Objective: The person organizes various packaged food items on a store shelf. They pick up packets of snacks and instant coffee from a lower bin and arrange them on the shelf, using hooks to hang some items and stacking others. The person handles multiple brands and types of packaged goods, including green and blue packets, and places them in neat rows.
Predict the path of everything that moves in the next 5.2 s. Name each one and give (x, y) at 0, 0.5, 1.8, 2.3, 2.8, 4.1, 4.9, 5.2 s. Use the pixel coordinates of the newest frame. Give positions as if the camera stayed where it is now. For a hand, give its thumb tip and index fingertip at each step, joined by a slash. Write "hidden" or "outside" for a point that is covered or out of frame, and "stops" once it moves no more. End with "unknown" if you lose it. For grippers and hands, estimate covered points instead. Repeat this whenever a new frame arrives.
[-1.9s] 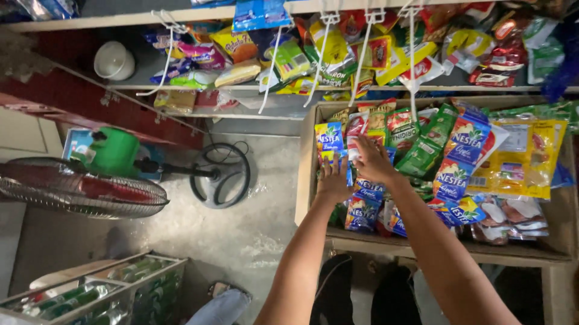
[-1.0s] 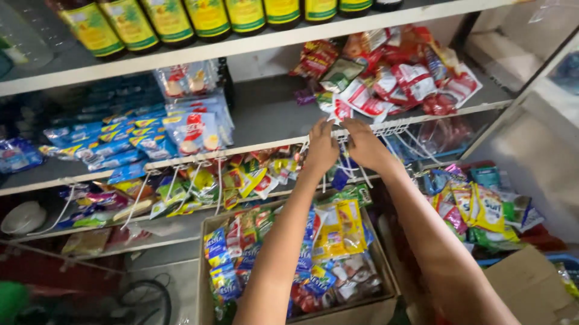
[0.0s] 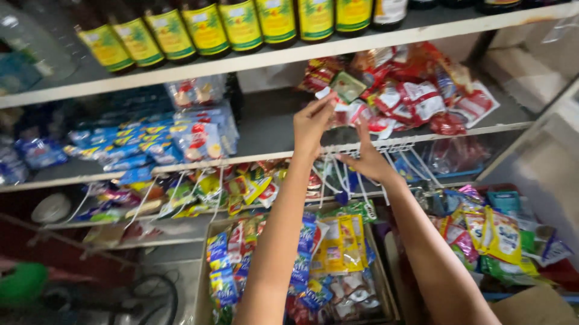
red and white swan pouch: (333, 101) (281, 167) (252, 234) (252, 234) (252, 234) (252, 234) hidden hidden
red and white swan pouch: (369, 118) (369, 118) (369, 118) (369, 118) (369, 118) (259, 248) stops
left hand: (333, 104)/(333, 96) (242, 179)/(247, 158) (270, 216)/(269, 196) (374, 157)/(371, 136) (374, 153)/(364, 128) (254, 241)/(258, 243) (283, 243)/(278, 227) (323, 207)/(325, 197)
right hand: (337, 156)/(363, 115) (268, 196)/(272, 183) (266, 209)/(262, 192) (384, 153)/(374, 136) (377, 132)/(380, 126) (257, 244)/(265, 224) (299, 227)/(296, 215) (349, 202)/(353, 187)

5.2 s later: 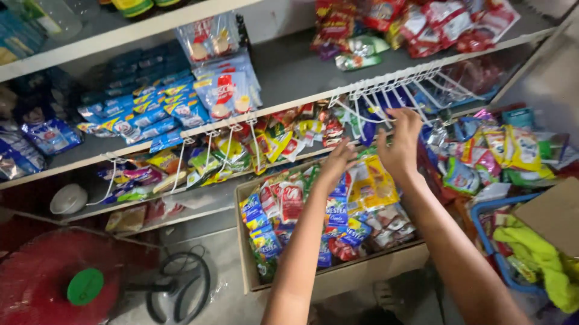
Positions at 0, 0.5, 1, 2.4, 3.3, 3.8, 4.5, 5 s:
white wire hook: (348, 110) (350, 122) (404, 96) hidden (349, 107) (418, 63) (494, 61) (480, 63)
white wire hook: (356, 114) (359, 109) (409, 91) hidden (368, 106) (445, 61) (494, 70) (496, 68)
left hand: (350, 147)/(349, 139) (348, 131)/(355, 128) (388, 105)/(384, 76) (389, 92)/(390, 88) (346, 125)/(352, 122) (404, 93)/(406, 92) (470, 94)/(469, 92) (458, 94)/(459, 92)
right hand: (387, 130)/(392, 112) (354, 121)/(354, 111) (433, 69)/(421, 77) (409, 105)/(404, 87) (383, 117)/(381, 113) (473, 85)/(468, 74) (515, 74)/(512, 70) (527, 67)/(527, 64)

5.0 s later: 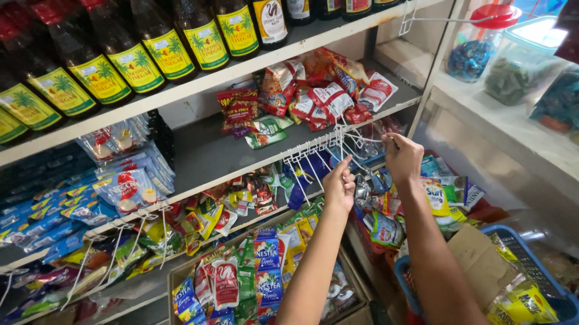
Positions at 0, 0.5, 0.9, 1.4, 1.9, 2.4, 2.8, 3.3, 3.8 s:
right hand: (385, 136)/(385, 133) (394, 130)/(397, 127) (388, 127)/(393, 128) (375, 140)/(378, 136) (396, 128)/(397, 124) (373, 132)/(375, 128) (371, 141)/(369, 137) (373, 139)/(370, 135) (374, 132)/(377, 129)

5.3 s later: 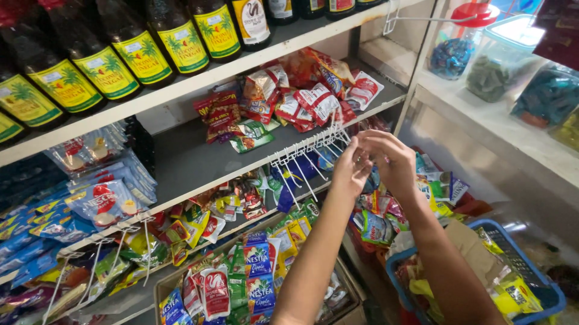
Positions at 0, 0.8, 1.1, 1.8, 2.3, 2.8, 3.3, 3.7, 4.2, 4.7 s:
white wire hook: (340, 132) (353, 142) (356, 142) (353, 148) (353, 148) hidden hidden hidden hidden hidden
white wire hook: (348, 134) (372, 133) (378, 131) (370, 140) (365, 144) hidden hidden hidden hidden hidden
red Nagaraya cracker nut bags: (218, 114) (218, 114) (218, 114) (218, 114) (218, 114) (218, 114) (218, 114) (218, 114) (207, 111) (201, 132)
left hand: (353, 139)/(360, 143) (383, 169)/(379, 156) (386, 168)/(381, 146) (381, 177)/(383, 164) (380, 188)/(382, 169) (288, 178)/(283, 159) (231, 170)/(204, 151) (231, 170)/(204, 142) (231, 166)/(198, 138) (225, 160)/(170, 139)
right hand: (370, 153)/(364, 145) (399, 131)/(394, 126) (401, 122)/(394, 119) (390, 148)/(382, 147) (387, 163)/(378, 157) (264, 163)/(254, 145) (223, 160)/(225, 127) (218, 157)/(209, 150) (211, 116)/(207, 84) (197, 133)/(205, 116)

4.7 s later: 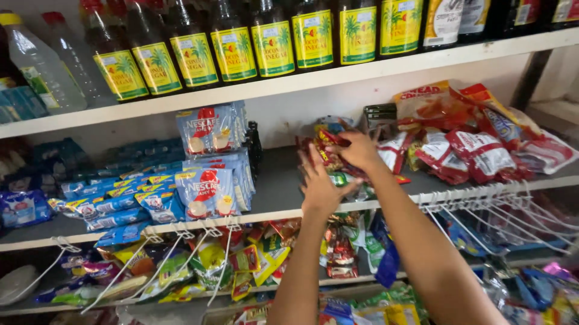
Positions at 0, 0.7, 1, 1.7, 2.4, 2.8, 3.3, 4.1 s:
red Nagaraya cracker nut bags: (329, 151) (333, 242) outside outside outside stops
red and yellow seasoning packet: (391, 181) (391, 181) (391, 181) (391, 181) (366, 182) (350, 205) (350, 311) (356, 314)
left hand: (362, 183)/(309, 144) (322, 259)/(301, 245) outside outside (372, 215)/(356, 201) (328, 222)/(321, 216) outside/(312, 308) (363, 312)/(364, 302)
right hand: (327, 150)/(339, 135) (350, 221)/(357, 226) (325, 299)/(337, 299) outside (376, 190)/(376, 177) (378, 200)/(377, 197) outside/(361, 290) (350, 302)/(340, 274)

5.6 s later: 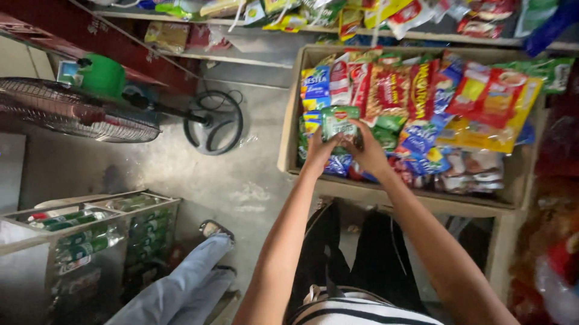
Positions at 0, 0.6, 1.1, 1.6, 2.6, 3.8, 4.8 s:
green Del Monte pouch: (340, 125) (312, 141) (312, 146) stops
light green sauce pouch: outside outside outside outside (458, 73) (343, 153) (331, 169)
left hand: (343, 133)/(335, 123) (319, 159)/(323, 137) (510, 36)/outside outside (423, 79)/(422, 62) (326, 167)/(323, 164) outside
right hand: (343, 144)/(350, 119) (331, 162)/(324, 152) (524, 33)/outside outside (455, 79)/(450, 69) (349, 169)/(342, 152) outside

